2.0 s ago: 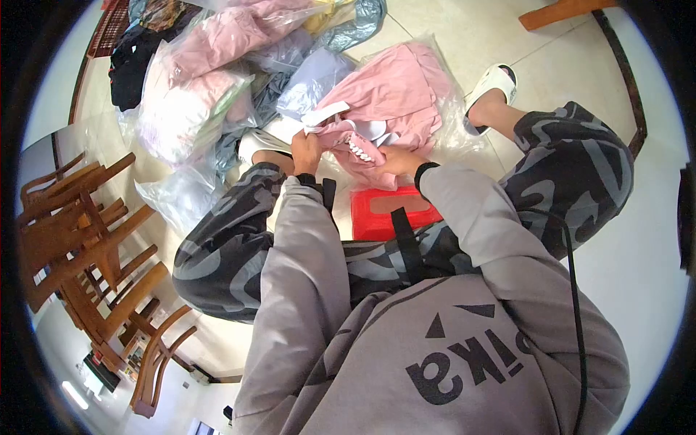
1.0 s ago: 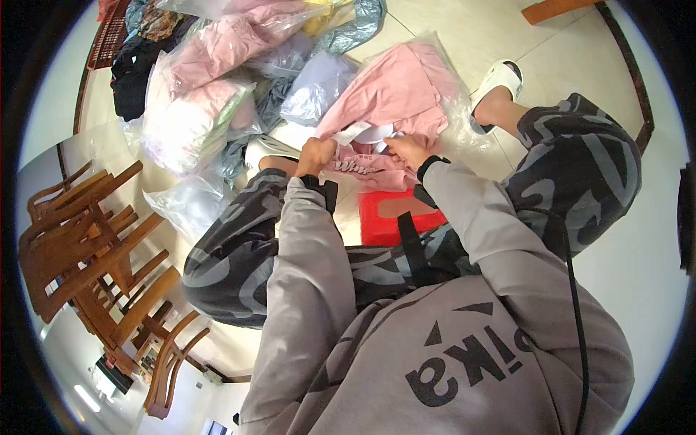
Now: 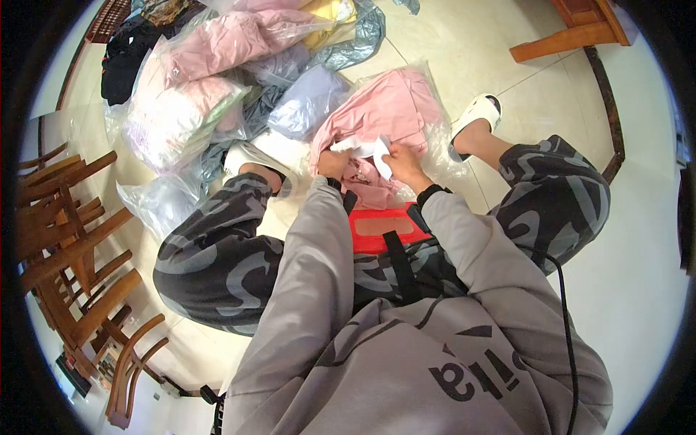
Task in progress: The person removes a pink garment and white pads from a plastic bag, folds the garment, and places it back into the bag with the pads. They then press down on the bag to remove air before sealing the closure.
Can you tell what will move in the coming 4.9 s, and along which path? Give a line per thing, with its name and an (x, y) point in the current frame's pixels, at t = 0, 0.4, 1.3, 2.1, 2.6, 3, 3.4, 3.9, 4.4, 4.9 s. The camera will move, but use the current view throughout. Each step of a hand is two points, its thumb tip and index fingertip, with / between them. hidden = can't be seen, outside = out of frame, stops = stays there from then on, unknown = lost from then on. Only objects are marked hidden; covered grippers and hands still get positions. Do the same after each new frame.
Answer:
pink garment: (372, 124) (373, 126) (381, 125) (378, 119) (380, 133) (377, 133) (375, 135) (380, 134) (363, 63) outside
white pads: (381, 156) (402, 141) (367, 161) (374, 152) (440, 148) (437, 156) (436, 161) (439, 166) stops
left hand: (348, 153)/(339, 156) (350, 158)/(346, 154) (359, 155)/(362, 148) (365, 157)/(363, 149) (356, 154)/(347, 149) (351, 173)/(333, 156) (335, 165)/(321, 157) (360, 94)/(354, 101) (174, 12)/outside unknown
right hand: (380, 155)/(383, 158) (403, 126)/(399, 126) (360, 180)/(362, 173) (378, 150)/(383, 146) (438, 154)/(439, 153) (436, 158)/(432, 164) (438, 162)/(433, 175) (375, 171)/(375, 166) (434, 25)/(422, 15) outside

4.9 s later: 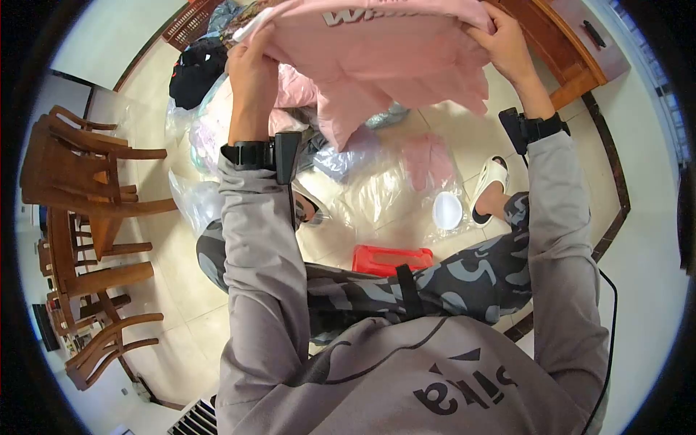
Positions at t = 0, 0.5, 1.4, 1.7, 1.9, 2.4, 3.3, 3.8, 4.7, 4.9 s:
pink garment: (375, 57) (389, 159) (388, 163) (391, 162) (391, 160) stops
left hand: (272, 23)/(288, 5) (349, 202)/(349, 205) (361, 216)/(352, 202) (355, 200)/(338, 196) (359, 188)/(345, 192) (356, 187)/(347, 191) (362, 175)/(355, 170) (367, 186)/(357, 174) (356, 190)/(343, 198) (347, 203)/(335, 214)
right hand: (463, 25)/(462, 11) (426, 215)/(425, 207) (416, 202)/(415, 200) (425, 189)/(426, 187) (429, 189)/(431, 188) (434, 195)/(438, 194) (426, 178)/(427, 172) (407, 179)/(420, 173) (410, 189)/(415, 187) (406, 214)/(408, 220)

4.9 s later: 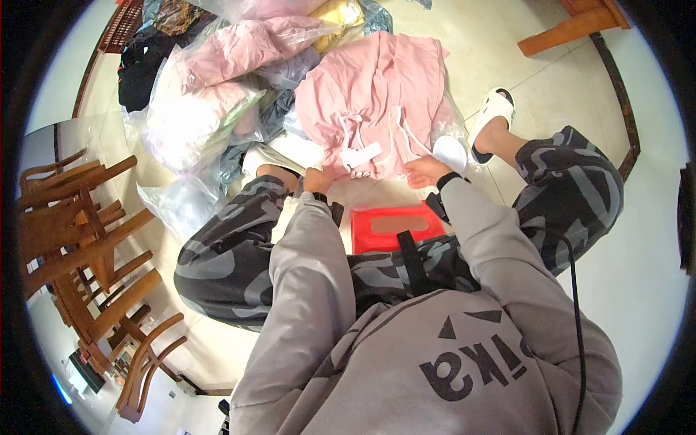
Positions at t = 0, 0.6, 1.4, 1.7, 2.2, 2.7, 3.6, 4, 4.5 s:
pink garment: (373, 100) (372, 103) (374, 106) (378, 133) (376, 122) (376, 117) (376, 116) (383, 144) (382, 144)
left hand: (332, 163)/(322, 177) (335, 168)/(333, 175) (334, 171)/(339, 176) (337, 192)/(336, 198) (327, 157)/(329, 162) (324, 142)/(328, 144) (337, 155)/(335, 161) (339, 179)/(333, 183) (343, 172)/(331, 155)
right hand: (402, 166)/(406, 172) (414, 166)/(420, 163) (426, 165)/(431, 162) (435, 199)/(440, 201) (431, 148)/(432, 155) (428, 124)/(428, 131) (426, 150)/(430, 158) (431, 181)/(436, 187) (426, 165)/(430, 143)

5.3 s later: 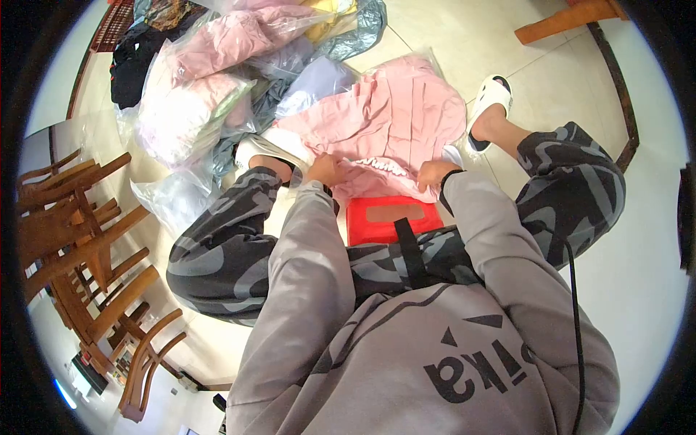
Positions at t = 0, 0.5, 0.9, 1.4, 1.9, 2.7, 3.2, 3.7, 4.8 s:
pink garment: (381, 130) (382, 134) (382, 133) (380, 136) (386, 130) (385, 132) (376, 138) (364, 144) (385, 133)
left hand: (346, 164)/(339, 162) (341, 187)/(337, 185) (297, 133)/(274, 134) (302, 132)/(298, 131) (315, 124)/(309, 131) (338, 145)/(326, 145) (341, 171)/(330, 169) (345, 176)/(341, 170) (350, 188)/(340, 175)
right hand: (425, 190)/(425, 182) (419, 178)/(426, 171) (461, 112)/(473, 112) (456, 113)/(460, 117) (451, 112)/(466, 105) (419, 127)/(419, 125) (357, 118)/(365, 125) (337, 112)/(339, 114) (410, 165)/(412, 156)

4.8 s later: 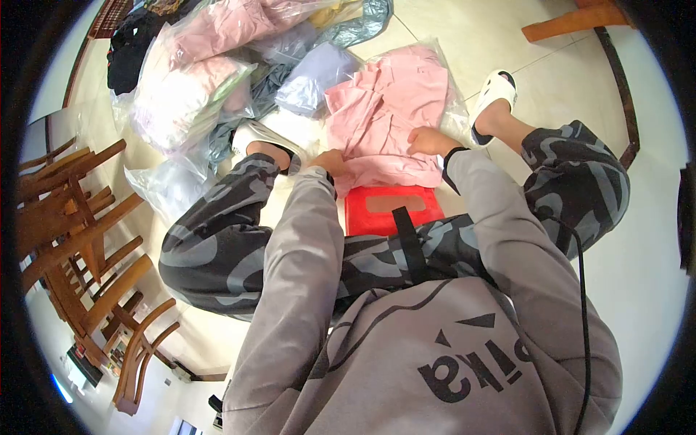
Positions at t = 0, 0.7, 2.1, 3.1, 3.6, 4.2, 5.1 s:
pink garment: (387, 122) (386, 122) (388, 112) (391, 114) (390, 107) (390, 107) (387, 115)
white pads: (450, 156) (450, 156) (450, 156) (463, 160) (397, 142) (386, 148) (467, 126)
left hand: (350, 177)/(339, 163) (336, 164)/(329, 162) (335, 157)/(325, 163) (362, 129)/(359, 136) (378, 126)/(380, 131) (372, 143)/(373, 141) (341, 153)/(328, 160)
right hand: (412, 155)/(413, 146) (426, 159)/(427, 151) (424, 164)/(430, 164) (476, 151)/(478, 148) (400, 138)/(404, 129) (394, 149)/(393, 140) (425, 153)/(435, 147)

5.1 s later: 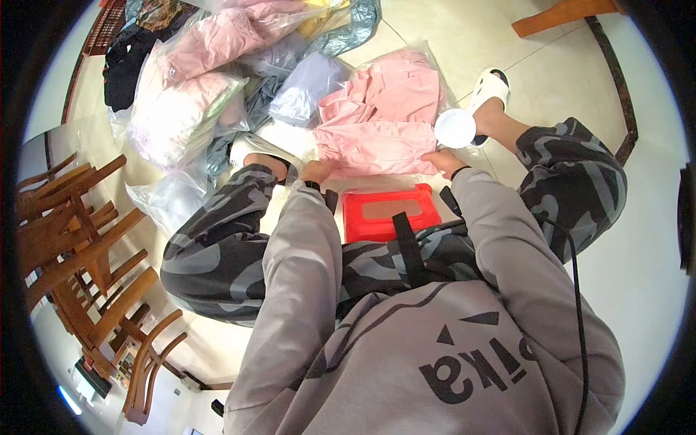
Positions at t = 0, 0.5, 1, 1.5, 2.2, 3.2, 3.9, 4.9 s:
pink garment: (378, 122) (377, 117) (379, 152) (375, 138) (373, 134) (379, 145) (372, 144) (373, 145)
left hand: (337, 161)/(325, 168) (342, 155)/(334, 164) (331, 182)/(325, 188) (314, 124)/(323, 130) (324, 139)/(321, 156) (341, 151)/(335, 150) (316, 136)/(303, 138) (320, 148)/(315, 153)
right hand: (419, 157)/(430, 150) (415, 157)/(416, 153) (425, 172)/(428, 173) (435, 113)/(430, 124) (422, 119)/(432, 123) (423, 128)/(427, 129) (423, 115)/(429, 116) (456, 139)/(470, 135)

